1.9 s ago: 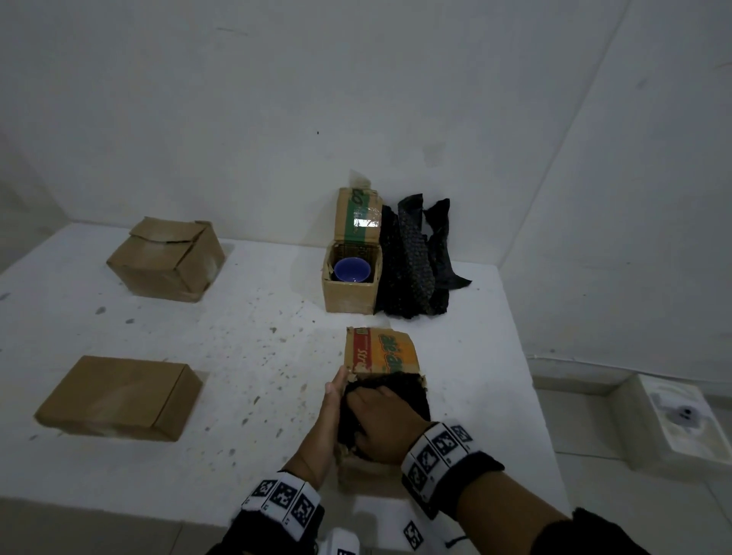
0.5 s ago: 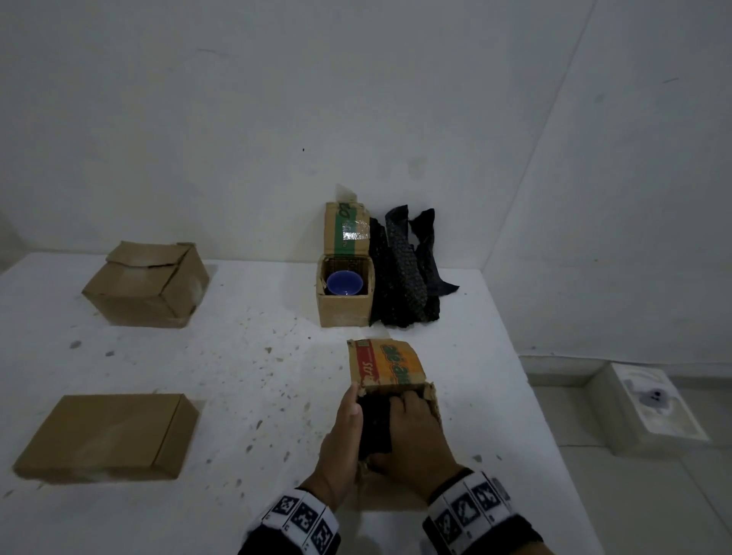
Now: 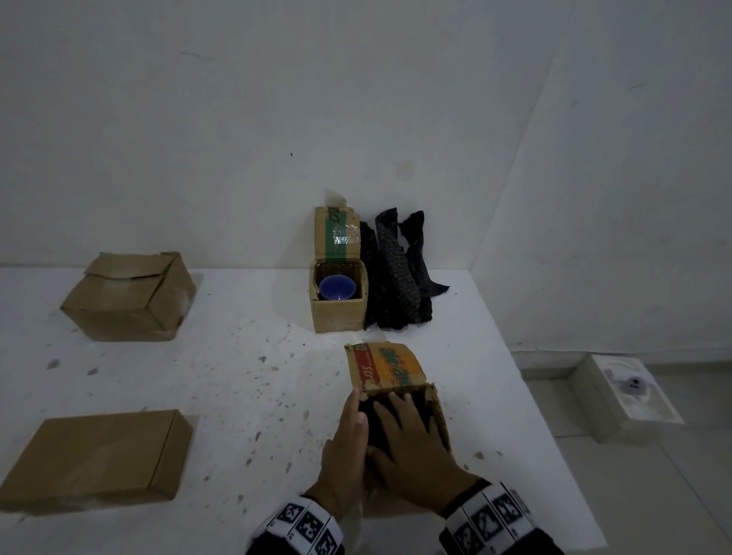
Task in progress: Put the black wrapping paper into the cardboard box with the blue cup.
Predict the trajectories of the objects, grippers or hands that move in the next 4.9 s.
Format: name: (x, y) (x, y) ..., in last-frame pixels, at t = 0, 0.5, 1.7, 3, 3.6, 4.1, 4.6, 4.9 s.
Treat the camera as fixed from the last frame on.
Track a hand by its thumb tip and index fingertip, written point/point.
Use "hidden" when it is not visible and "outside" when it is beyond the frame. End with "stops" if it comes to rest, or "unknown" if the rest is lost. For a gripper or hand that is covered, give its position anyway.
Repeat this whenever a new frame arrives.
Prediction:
black wrapping paper wad: (389, 423) (398, 435) hidden hidden hidden hidden hidden hidden
grey-black bubble wrapping paper: (396, 263) (396, 263) (375, 327) (380, 317) hidden hidden (381, 250) (368, 237)
left hand: (367, 403)/(358, 381) (367, 408)/(362, 382) (389, 455)/(370, 411) (395, 462)/(356, 380) (391, 297)/(404, 260) (381, 275)/(394, 255) (359, 228)/(375, 194) (371, 251)/(360, 192)
right hand: (364, 442)/(374, 402) (397, 393)/(401, 377) (407, 488)/(413, 455) (400, 509)/(392, 431) (398, 297)/(425, 285) (402, 263)/(396, 264) (405, 201)/(396, 184) (383, 205)/(375, 191)

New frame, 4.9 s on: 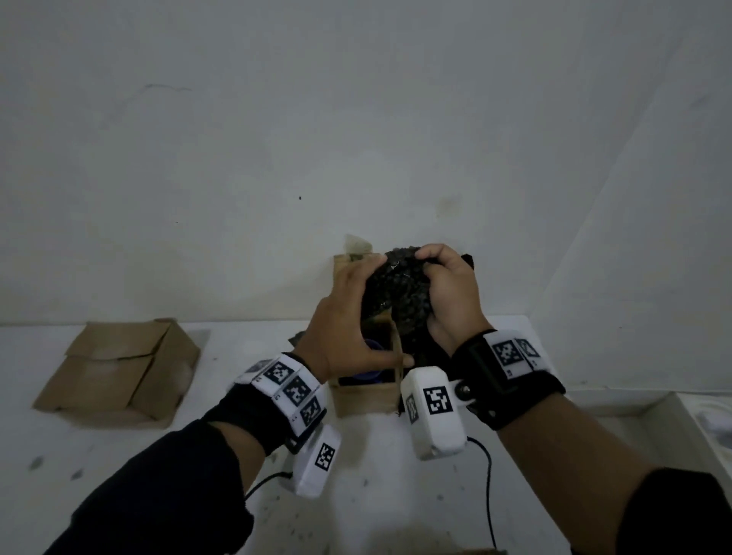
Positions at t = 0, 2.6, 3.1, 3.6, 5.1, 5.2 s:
grey-black bubble wrapping paper: (400, 292) (349, 352) (357, 346) (357, 342) stops
left hand: (407, 352)/(388, 264) (303, 328)/(323, 318) (330, 333)/(338, 323) (321, 329)/(330, 321) (323, 336)/(332, 319) (323, 337)/(333, 320)
right hand: (422, 273)/(411, 261) (341, 351)/(339, 351) (336, 359)/(339, 342) (338, 378)/(346, 382) (336, 361)/(343, 353) (337, 360)/(344, 354)

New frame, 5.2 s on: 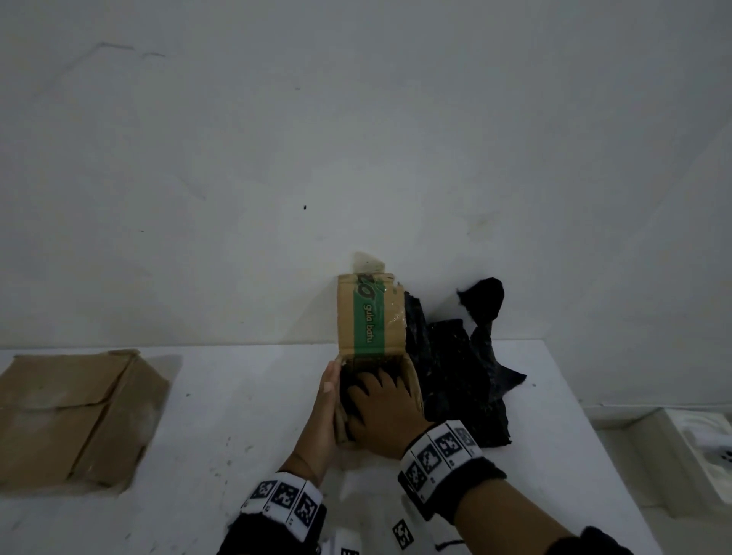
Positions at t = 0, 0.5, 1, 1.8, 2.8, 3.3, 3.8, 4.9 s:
long black wrapping paper piece: (485, 343) (489, 342) (481, 345) (465, 345) (374, 388) (372, 385) (369, 377) (370, 372)
left hand: (330, 380)/(339, 356) (478, 377)/(471, 332) (478, 382)/(505, 343) (437, 323)/(449, 292) (338, 360)/(358, 347) unknown
right hand: (347, 410)/(350, 394) (487, 376)/(492, 364) (487, 374)/(481, 363) (457, 369)/(473, 322) (404, 401)/(409, 407) (389, 422)/(407, 398) (385, 402)/(385, 376) (353, 412)/(382, 364)

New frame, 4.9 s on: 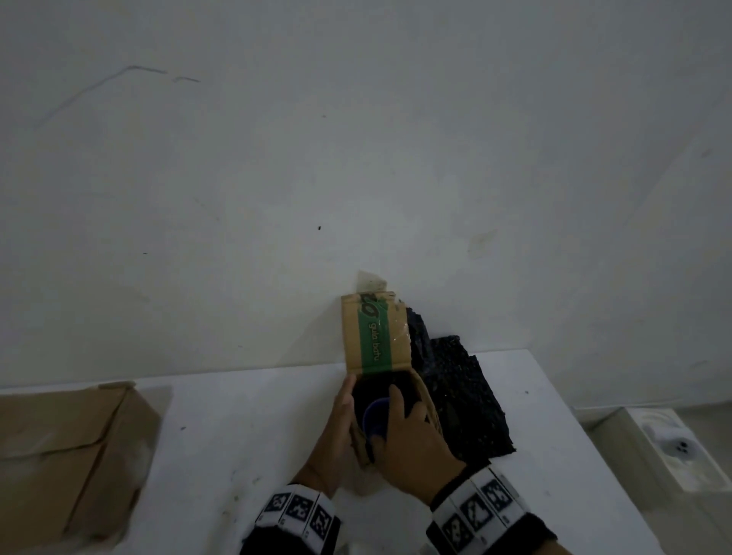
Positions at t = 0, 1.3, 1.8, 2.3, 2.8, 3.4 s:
long black wrapping paper piece: (383, 389) (378, 391) (368, 403) (376, 389) (376, 389) hidden
black wrapping paper sheet: (465, 391) (465, 391) (465, 391) (465, 391) (475, 386) (507, 334)
right hand: (371, 431)/(394, 380) (361, 437)/(376, 381) (360, 436)/(361, 400) (417, 418)/(401, 390) (480, 417)/(475, 419) (536, 337)/(538, 316)

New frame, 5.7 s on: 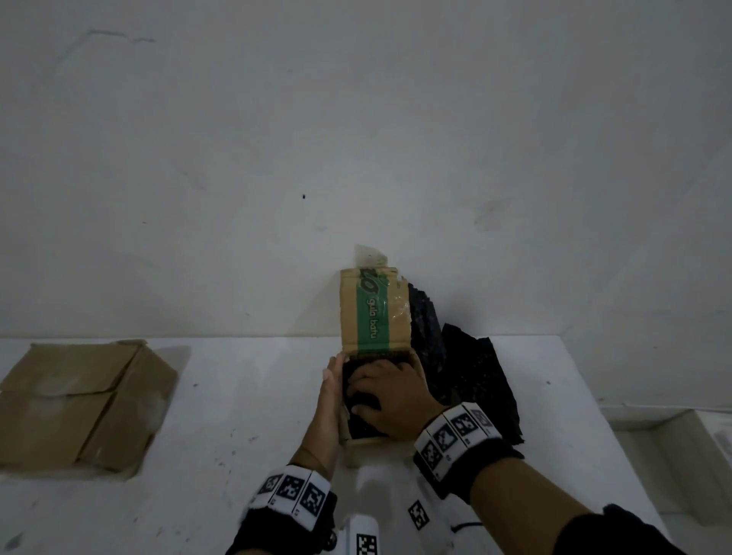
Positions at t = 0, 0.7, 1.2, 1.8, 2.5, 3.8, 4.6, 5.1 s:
glossy black wrapping paper piece: (427, 332) (427, 332) (427, 332) (444, 333) (467, 308) (380, 372) (368, 379) (368, 373)
left hand: (333, 368)/(350, 352) (323, 372)/(342, 351) (338, 360)/(344, 346) (445, 351)/(470, 322) (448, 302)/(464, 277) (351, 369)/(335, 340) (328, 377)/(345, 354) (331, 374)/(355, 360)
right hand: (352, 405)/(345, 392) (339, 415)/(341, 379) (347, 421)/(348, 378) (434, 357)/(445, 338) (459, 307)/(472, 291) (366, 408)/(407, 369) (358, 416)/(390, 368) (353, 407)/(385, 363)

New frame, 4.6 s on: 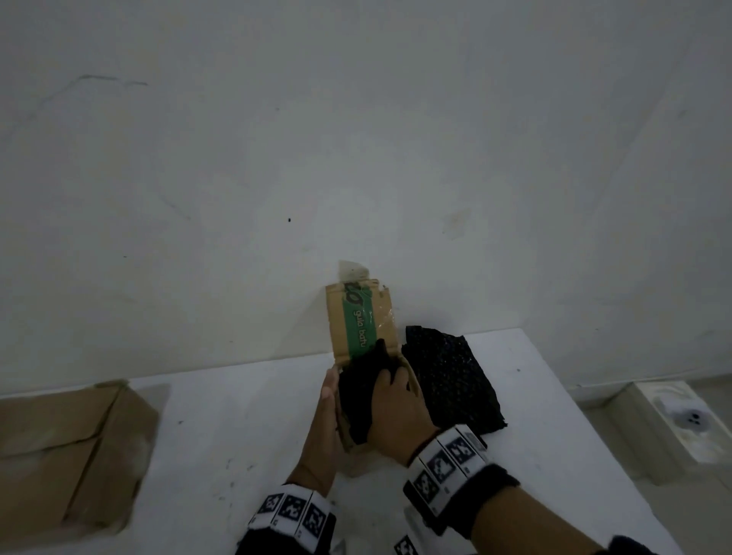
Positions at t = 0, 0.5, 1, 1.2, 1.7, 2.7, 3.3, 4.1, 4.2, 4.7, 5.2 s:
flat black bubble wrapping sheet: (453, 380) (453, 380) (453, 380) (453, 380) (453, 380) (453, 380) (453, 380) (453, 380) (453, 380) (453, 380) (467, 384)
left hand: (328, 388)/(339, 365) (332, 384)/(351, 369) (329, 381)/(339, 365) (324, 385)/(338, 365) (328, 383)/(338, 367) (331, 389)/(338, 367) (330, 387)/(336, 367) (332, 383)/(338, 366) (330, 386)/(336, 367) (351, 371)/(339, 363) (483, 399)/(484, 374)
right hand: (358, 424)/(382, 374) (352, 416)/(376, 370) (359, 405)/(369, 392) (374, 399)/(370, 384) (351, 403)/(341, 396) (349, 435)/(355, 382) (348, 421)/(353, 390) (356, 422)/(394, 381) (362, 417)/(395, 381) (364, 424)/(372, 392) (448, 421)/(455, 410)

